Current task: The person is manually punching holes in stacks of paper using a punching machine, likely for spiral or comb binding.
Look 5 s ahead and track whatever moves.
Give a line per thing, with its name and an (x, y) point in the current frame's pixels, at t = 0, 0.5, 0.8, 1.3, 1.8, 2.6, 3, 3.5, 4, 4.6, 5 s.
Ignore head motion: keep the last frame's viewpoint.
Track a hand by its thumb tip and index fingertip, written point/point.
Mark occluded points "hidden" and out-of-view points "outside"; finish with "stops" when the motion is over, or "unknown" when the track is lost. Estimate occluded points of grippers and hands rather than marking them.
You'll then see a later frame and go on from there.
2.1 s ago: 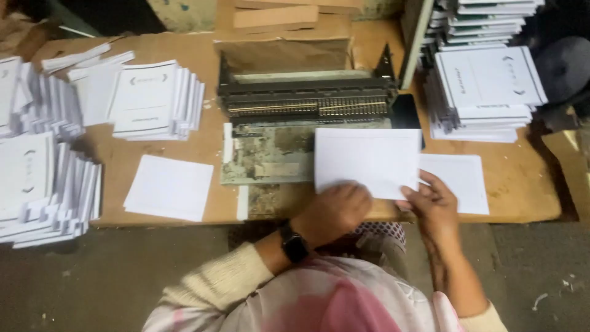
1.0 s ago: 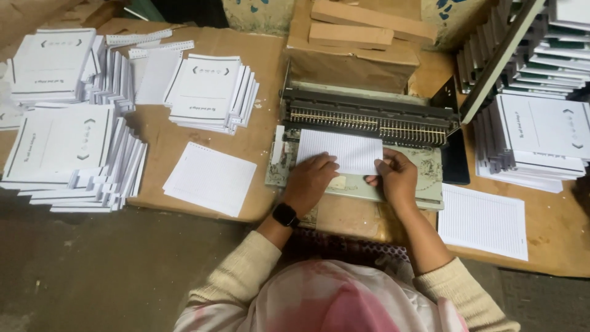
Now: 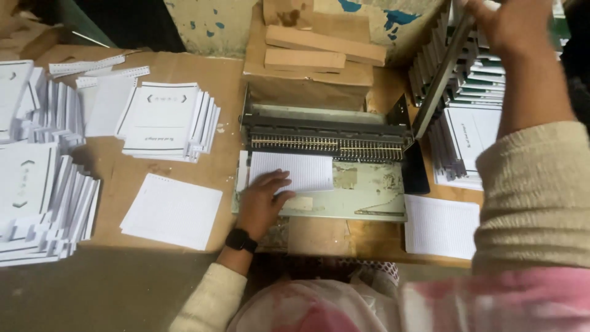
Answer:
batch of lined paper sheets: (291, 172) (288, 173) (287, 173) (290, 170) (285, 172) (283, 172) (292, 171) (299, 192) (175, 191) (172, 209) (172, 208)
punching machine's long metal lever: (442, 66) (417, 191) (464, 155) (448, 64) (438, 94) stops
left hand: (293, 194)/(291, 182) (292, 195)/(289, 184) (288, 197)/(285, 186) (288, 192)/(289, 183) (290, 193)/(286, 185) (288, 193)/(286, 188) (290, 197)/(290, 193) (292, 221)/(294, 216) (159, 226)/(155, 227) (170, 237)/(167, 231) (453, 238)/(458, 228)
right hand: (453, 11)/outside (415, 255)/(437, 245) (503, 196)/(523, 167) (452, 44)/(501, 5) (327, 177)/(317, 164) (311, 177)/(304, 153) (331, 199)/(318, 181) (373, 227)/(364, 211) (398, 227)/(392, 215) (469, 242)/(472, 235) (484, 257)/(489, 253)

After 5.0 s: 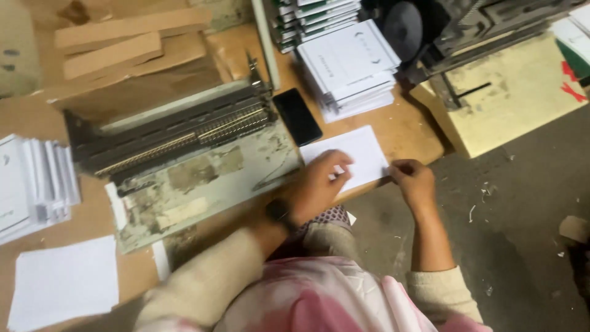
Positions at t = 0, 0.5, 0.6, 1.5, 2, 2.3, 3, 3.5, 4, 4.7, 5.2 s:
batch of lined paper sheets: (346, 160) (344, 159) (345, 160) (345, 161) (375, 160) (312, 168) (239, 171) (201, 188) (198, 186) (182, 181) (176, 183)
left hand: (348, 172)/(347, 160) (372, 149)/(365, 150) (376, 147)/(366, 151) (370, 147)/(363, 149) (339, 161)/(335, 141) (266, 177)/(251, 165) (183, 200)/(181, 195) (154, 215)/(144, 212) (151, 211)/(145, 205) (185, 205)/(182, 198) (182, 205)/(179, 198)
right hand: (391, 171)/(396, 164) (384, 168)/(390, 159) (383, 170)/(389, 158) (379, 177)/(389, 154) (402, 167)/(407, 159) (345, 170)/(349, 159) (263, 169)/(259, 159) (233, 190)/(241, 168) (230, 180)/(236, 171) (212, 164)/(218, 158) (202, 163)/(216, 155)

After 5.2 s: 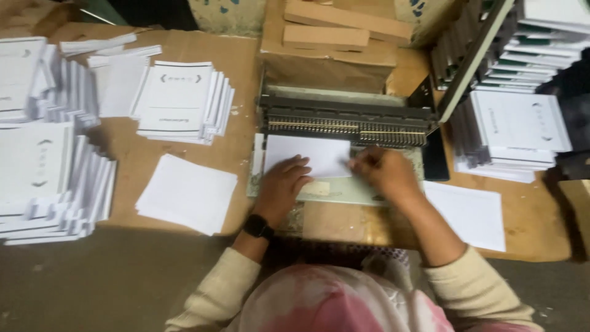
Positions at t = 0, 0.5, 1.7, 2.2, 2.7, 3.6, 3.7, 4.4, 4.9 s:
batch of lined paper sheets: (307, 157) (308, 158) (305, 154) (304, 155) (305, 154) (188, 194) stops
batch of lined paper sheets: (465, 215) (465, 215) (465, 215) (465, 215) (465, 215) (465, 215) (465, 215) (453, 210) (459, 205)
left hand: (312, 178)/(310, 171) (312, 179)/(312, 171) (304, 177)/(307, 173) (304, 178)/(306, 174) (302, 178)/(306, 174) (168, 228)/(158, 223) (176, 226)/(170, 218) (473, 218)/(477, 210) (498, 209)/(477, 206)

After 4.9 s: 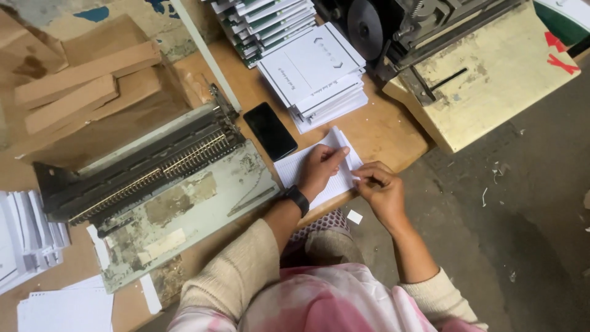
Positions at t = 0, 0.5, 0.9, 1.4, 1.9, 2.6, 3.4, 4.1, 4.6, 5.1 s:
batch of lined paper sheets: (319, 166) (320, 169) (318, 170) (325, 181) (199, 196) (176, 216) (168, 218) (151, 216) (149, 216) (145, 218)
punching machine's long metal lever: (205, 51) (205, 51) (205, 51) (205, 51) (205, 51) (205, 51) (205, 51) (205, 51) (205, 51) (216, 38)
left hand: (348, 151)/(338, 155) (344, 152)/(337, 156) (343, 156)/(341, 161) (259, 200)/(244, 175) (149, 232)/(148, 223) (135, 251)/(117, 250) (124, 253)/(118, 243) (159, 238)/(160, 227) (159, 236)/(155, 225) (151, 238)/(151, 227)
right hand: (353, 182)/(354, 171) (356, 185)/(356, 179) (344, 181)/(352, 153) (359, 176)/(363, 168) (238, 181)/(236, 175) (214, 215)/(217, 190) (199, 209)/(206, 193) (182, 195)/(187, 185) (182, 197)/(186, 192) outside

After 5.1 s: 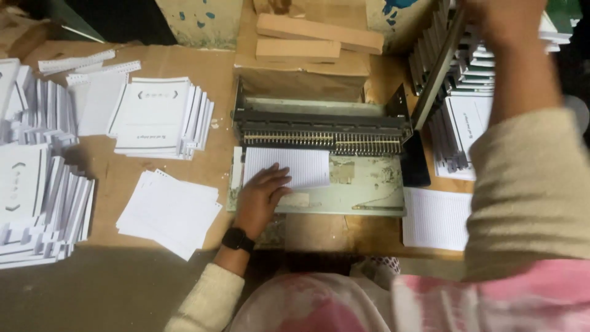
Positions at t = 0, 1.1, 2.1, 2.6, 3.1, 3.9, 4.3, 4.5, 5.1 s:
punching machine's long metal lever: (441, 61) (456, 52) (443, 53) stops
left hand: (289, 188)/(291, 179) (289, 195)/(288, 179) (271, 164)/(271, 144) (271, 164)/(271, 143) (262, 166)/(265, 145) (257, 161)/(250, 143) (261, 163)/(253, 144) (290, 178)/(282, 154) (266, 198)/(273, 178)
right hand: outside (472, 11)/outside (357, 178)/(359, 153) (347, 175)/(342, 152) (335, 183)/(330, 152) (368, 175)/(369, 148) (365, 180)/(364, 151) (368, 195)/(350, 170) (368, 202)/(348, 179)

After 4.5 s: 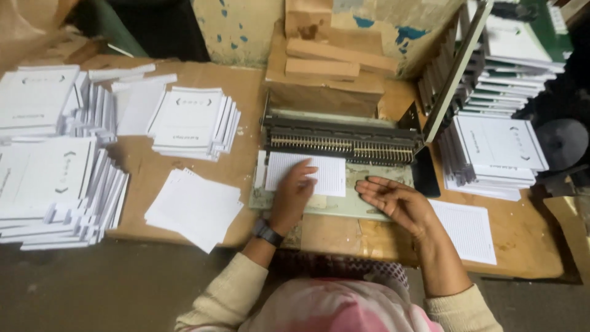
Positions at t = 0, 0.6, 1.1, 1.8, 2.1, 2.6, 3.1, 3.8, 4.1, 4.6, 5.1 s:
batch of lined paper sheets: (306, 174) (308, 174) (200, 207) (205, 206) stops
batch of lined paper sheets: (456, 231) (456, 231) (456, 231) (456, 231) (456, 231) (457, 225) (457, 224) (452, 227) (451, 227) (453, 226) (433, 209)
left hand: (314, 180)/(307, 159) (291, 198)/(298, 180) (185, 215)/(171, 228) (447, 235)/(454, 220) (468, 238)/(472, 227) (483, 230)/(471, 225) (486, 227)/(469, 224) (474, 228)/(466, 230) (469, 227)/(464, 229) (477, 229)/(473, 229) (394, 199)/(390, 191)
right hand: (385, 200)/(368, 178) (386, 206)/(366, 186) (396, 218)/(380, 203) (502, 261)/(507, 256) (496, 261)/(501, 253) (494, 253)/(501, 247) (494, 260)/(498, 254) (494, 260)/(497, 254) (493, 260)/(498, 254) (485, 246)/(489, 237) (456, 228)/(465, 219)

